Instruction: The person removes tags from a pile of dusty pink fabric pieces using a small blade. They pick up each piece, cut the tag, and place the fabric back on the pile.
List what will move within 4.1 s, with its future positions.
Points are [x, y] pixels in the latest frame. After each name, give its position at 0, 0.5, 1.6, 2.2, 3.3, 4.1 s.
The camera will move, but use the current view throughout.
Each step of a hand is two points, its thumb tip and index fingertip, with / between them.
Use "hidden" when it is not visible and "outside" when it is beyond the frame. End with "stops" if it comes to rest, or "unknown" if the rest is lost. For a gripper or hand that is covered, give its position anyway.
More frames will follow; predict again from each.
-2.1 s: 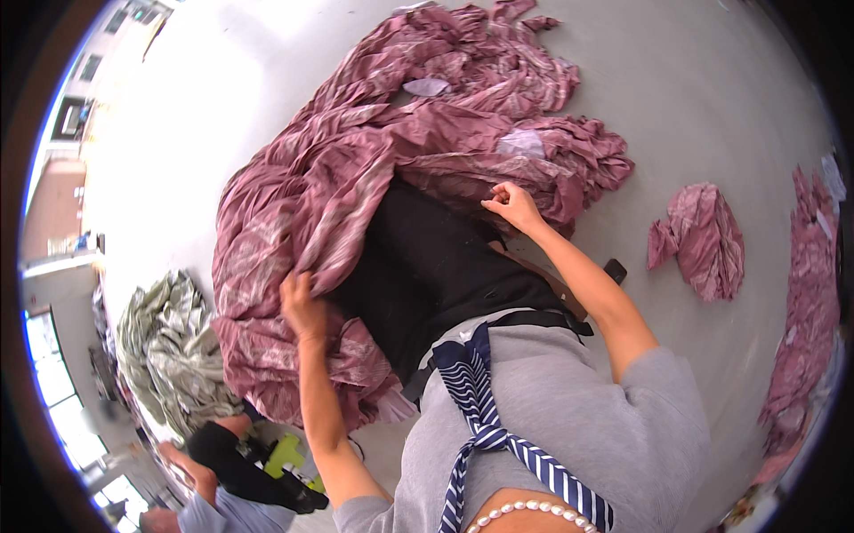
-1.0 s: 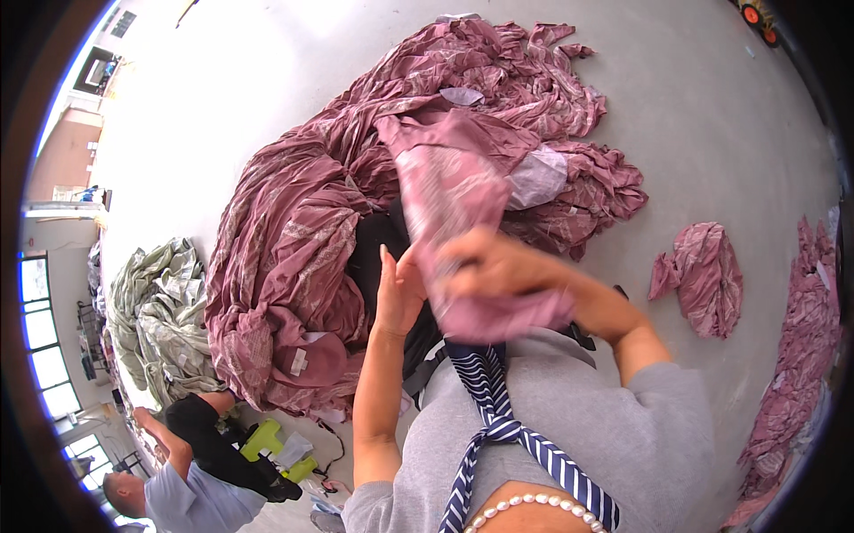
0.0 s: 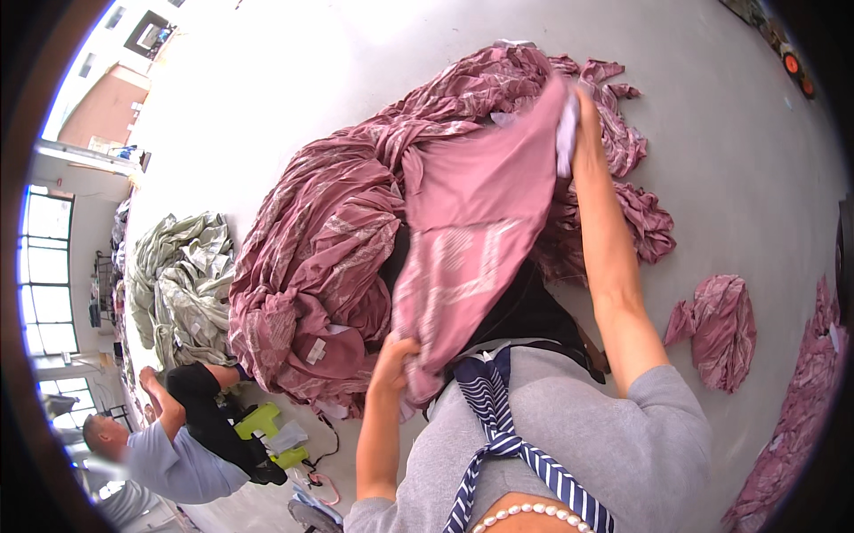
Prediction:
dusty pink patterned garment: [470, 220] [434, 254] [395, 276] [392, 269] [381, 275] [378, 278]
small black thread snips: hidden hidden [453, 324] [471, 241] [432, 281] [415, 295]
left hand: [417, 347]/[426, 320] [543, 347]/[557, 330] [401, 365]/[392, 347] [424, 328]/[424, 310] [415, 313]/[418, 301] [426, 311]/[425, 303]
right hand: [573, 80]/[555, 82] [438, 359]/[421, 353] [442, 359]/[431, 339] [452, 251]/[456, 249] [419, 292]/[426, 277] [404, 309]/[400, 291]

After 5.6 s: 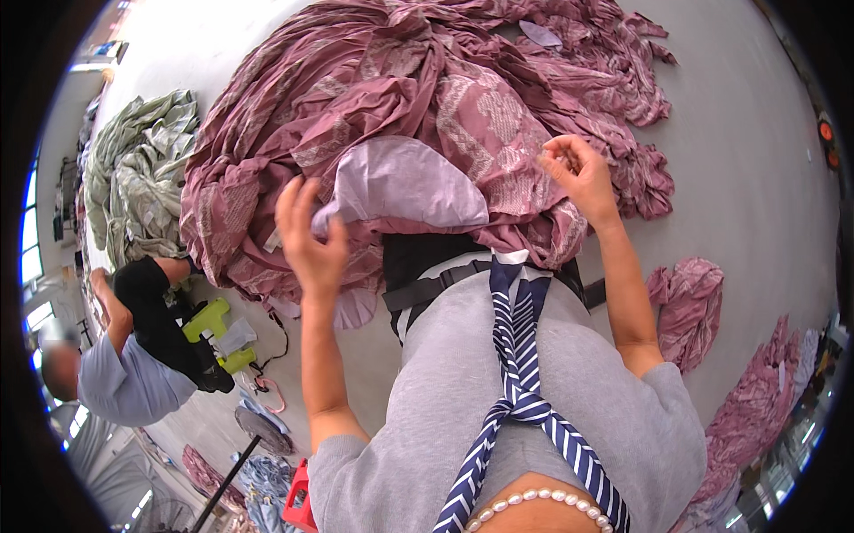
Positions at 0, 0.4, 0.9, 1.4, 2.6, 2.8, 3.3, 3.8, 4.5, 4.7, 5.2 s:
dusty pink patterned garment: [434, 153] [450, 145] [432, 144] [421, 143] [417, 141] [414, 141] [428, 143] [425, 170] [420, 175] [424, 174] [452, 169]
small black thread snips: [568, 160] [548, 182] [515, 175] [505, 152] [456, 177] [454, 178] [545, 114] [543, 184] [474, 185] [513, 181] [582, 190]
left hand: [335, 217]/[317, 183] [457, 210]/[460, 192] [398, 154]/[401, 173] [394, 154]/[411, 146] [392, 158]/[406, 137] [392, 157]/[405, 138] [385, 153]/[402, 145] [393, 275]/[401, 267] [468, 291]/[469, 272] [456, 267]/[457, 258] [467, 264]/[468, 256]
right hand: [539, 161]/[546, 151] [530, 185]/[526, 169] [497, 178]/[503, 177] [481, 167]/[501, 135] [456, 195]/[468, 163] [454, 197]/[463, 165] [533, 121]/[542, 106] [527, 190]/[535, 174] [475, 187]/[476, 170] [502, 180]/[510, 176] [555, 188]/[554, 179]

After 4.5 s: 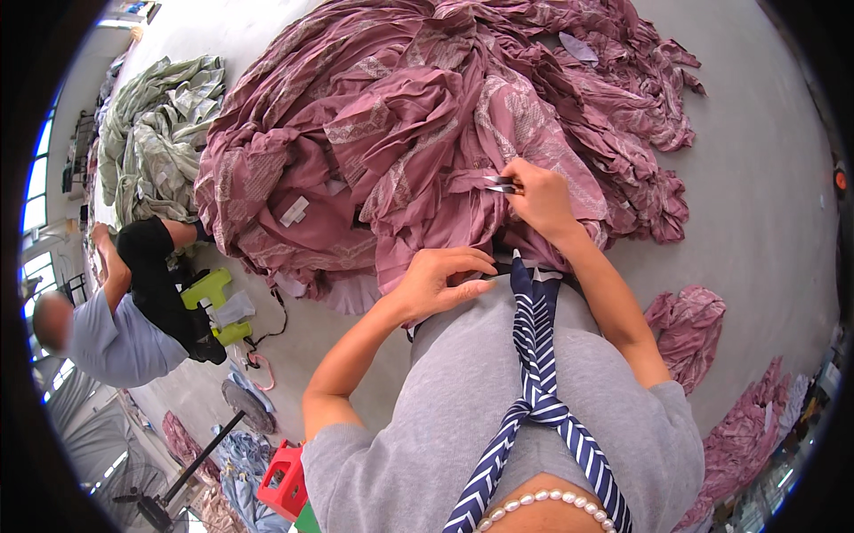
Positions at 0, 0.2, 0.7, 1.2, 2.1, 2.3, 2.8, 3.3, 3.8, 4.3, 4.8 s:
dusty pink patterned garment: [454, 167] [458, 166] [487, 165] [508, 171] [513, 163] [512, 160] [477, 159] [465, 154] [404, 139] [449, 179] [453, 175]
small black thread snips: [504, 184] [544, 185] [608, 204] [620, 235] [683, 247] [672, 241] [640, 224] [599, 203] [524, 160] [507, 190] [506, 122]
left hand: [487, 287]/[490, 269] [478, 261]/[480, 253] [488, 261]/[491, 252] [569, 260]/[567, 253] [517, 174]/[525, 175] [539, 198]/[542, 200] [561, 294]/[553, 281] [387, 118]/[382, 117] [274, 168]/[279, 132] [432, 198]/[430, 197] [486, 220]/[468, 186]
right hand: [505, 186]/[508, 170] [532, 183]/[540, 180] [583, 198]/[583, 189] [603, 234]/[602, 226] [677, 229]/[674, 240] [652, 313]/[654, 314] [585, 211]/[579, 204] [575, 205]/[575, 199] [489, 163]/[474, 165] [473, 198]/[475, 188] [470, 131]/[475, 129]

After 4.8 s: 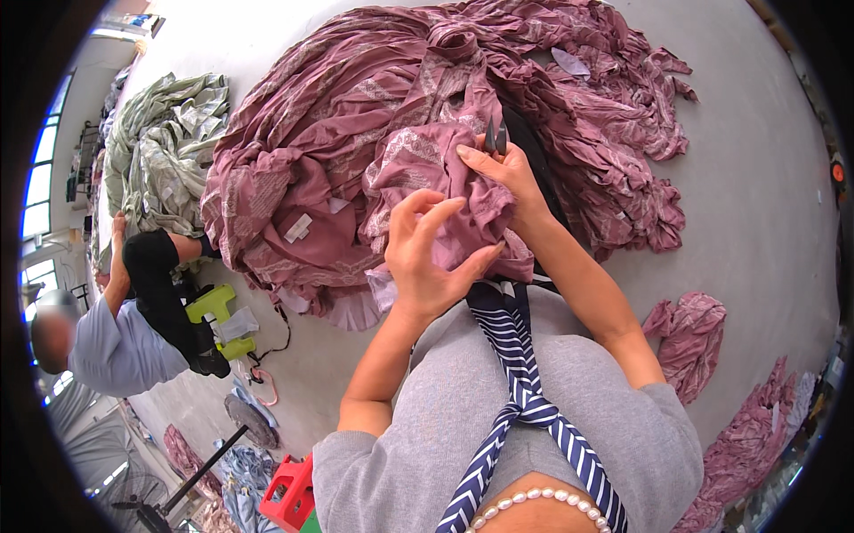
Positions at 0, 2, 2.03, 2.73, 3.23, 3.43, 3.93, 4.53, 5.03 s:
dusty pink patterned garment: [447, 193] [441, 184] [440, 185] [459, 194] [461, 186] stops
small black thread snips: [496, 141] [481, 186] [483, 184] [530, 162] [536, 172] [538, 173] [517, 185] [512, 185] [507, 183]
left hand: [479, 235]/[460, 203] [447, 185]/[438, 185] [447, 185]/[438, 185] [427, 192]/[443, 188] [433, 176]/[451, 163] [435, 173]/[452, 157] [438, 171]/[454, 157] stops
right hand: [463, 151]/[468, 149] [470, 202]/[487, 177] [473, 200]/[490, 177] [512, 170]/[502, 167] [508, 168]/[509, 161] [519, 182]/[532, 162] [504, 198]/[525, 179] [498, 200]/[520, 180] [492, 198]/[516, 177]

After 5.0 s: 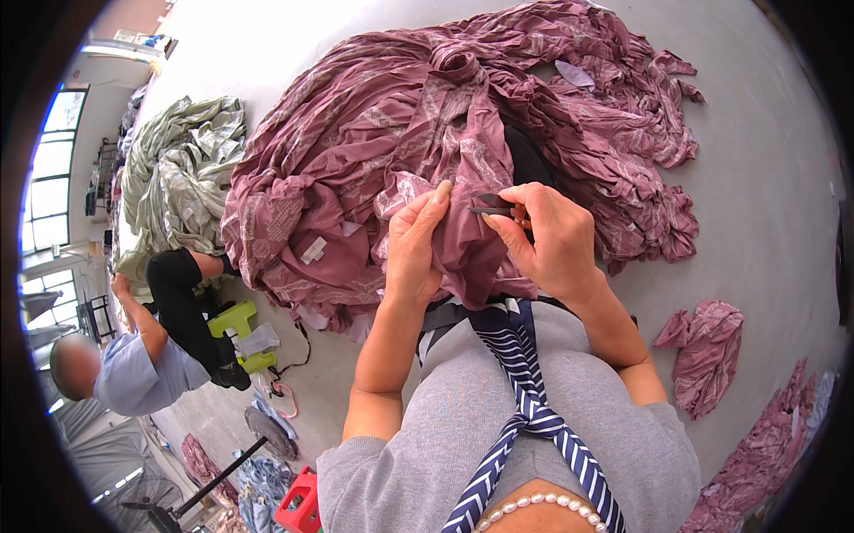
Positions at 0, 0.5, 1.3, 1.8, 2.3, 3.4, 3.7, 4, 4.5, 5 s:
dusty pink patterned garment: [459, 207] [460, 205] [461, 185] [383, 183] [431, 191] [441, 209] [443, 229] [445, 225] [455, 209] [454, 194]
small black thread snips: [502, 207] [496, 205] [601, 170] [550, 178] [556, 176] [517, 220] [526, 223] [526, 256] [530, 232] [517, 216]
left hand: [437, 192]/[452, 183] [448, 194]/[466, 192] [492, 246]/[479, 188] [322, 185]/[324, 171] [361, 188]/[357, 170] [376, 236]/[378, 221] [385, 270]/[378, 247] [423, 233]/[416, 198] [483, 249]/[491, 226] [470, 207]/[456, 197]
right hand: [488, 221]/[509, 200] [485, 219]/[507, 199] [587, 161]/[586, 165] [535, 176]/[538, 186] [513, 180]/[509, 180] [487, 237]/[488, 233] [498, 232]/[498, 226] [520, 246]/[504, 237] [535, 219]/[517, 207] [503, 223]/[516, 201]

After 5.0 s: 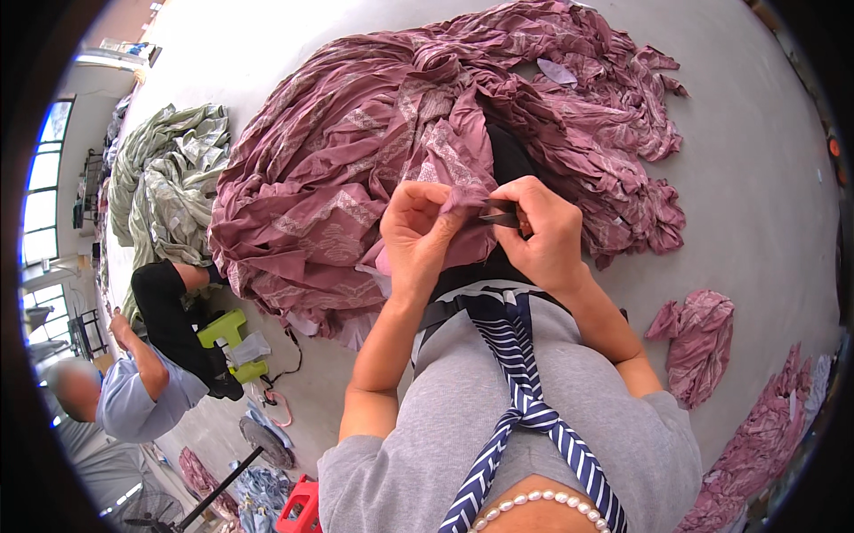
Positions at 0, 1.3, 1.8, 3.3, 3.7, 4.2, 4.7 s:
dusty pink patterned garment: [440, 193] [379, 207] [405, 145] [291, 214] stops
small black thread snips: [504, 213] [597, 180] [591, 201] hidden hidden hidden hidden
dusty pink patterned garment: hidden [623, 187] [623, 187] [605, 202] [501, 209] [443, 214] [464, 209]
left hand: [457, 205]/[443, 196] [252, 195]/[245, 187] [365, 151]/[372, 133] [476, 188]/[495, 190] [407, 204]/[411, 184] [361, 224]/[356, 219] [429, 246]/[435, 232]
right hand: [490, 220]/[503, 198] [578, 168]/[572, 174] [583, 199]/[580, 204] [571, 309]/[569, 280] [443, 352]/[432, 339] [515, 196]/[518, 186] [531, 223]/[532, 210]

